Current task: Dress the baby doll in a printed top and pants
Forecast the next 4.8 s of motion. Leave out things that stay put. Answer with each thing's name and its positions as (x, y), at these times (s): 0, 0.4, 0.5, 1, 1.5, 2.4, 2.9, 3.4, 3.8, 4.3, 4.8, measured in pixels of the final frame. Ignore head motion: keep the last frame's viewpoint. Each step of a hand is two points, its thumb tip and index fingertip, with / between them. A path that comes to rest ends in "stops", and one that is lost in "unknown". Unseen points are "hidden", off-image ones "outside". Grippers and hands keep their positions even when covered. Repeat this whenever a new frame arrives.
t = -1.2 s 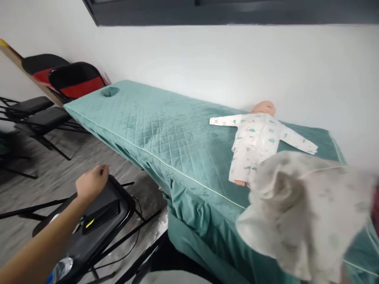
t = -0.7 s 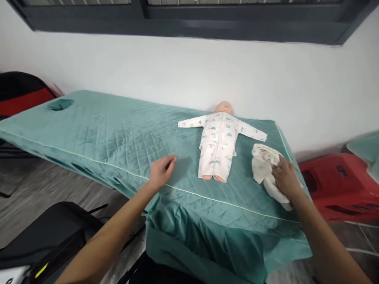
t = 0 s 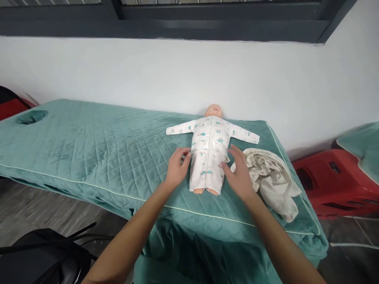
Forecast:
left hand: (189, 154)/(192, 151) (209, 121)/(211, 118) (210, 119)/(214, 118) (210, 120)/(213, 117) (210, 121)/(214, 117) (210, 121)/(215, 117) (210, 121)/(215, 118) (210, 120)/(214, 120) (210, 123)/(213, 124) (211, 124)/(212, 125) (211, 128)/(213, 127)
right hand: (223, 163)/(226, 150) (214, 123)/(216, 119) stops

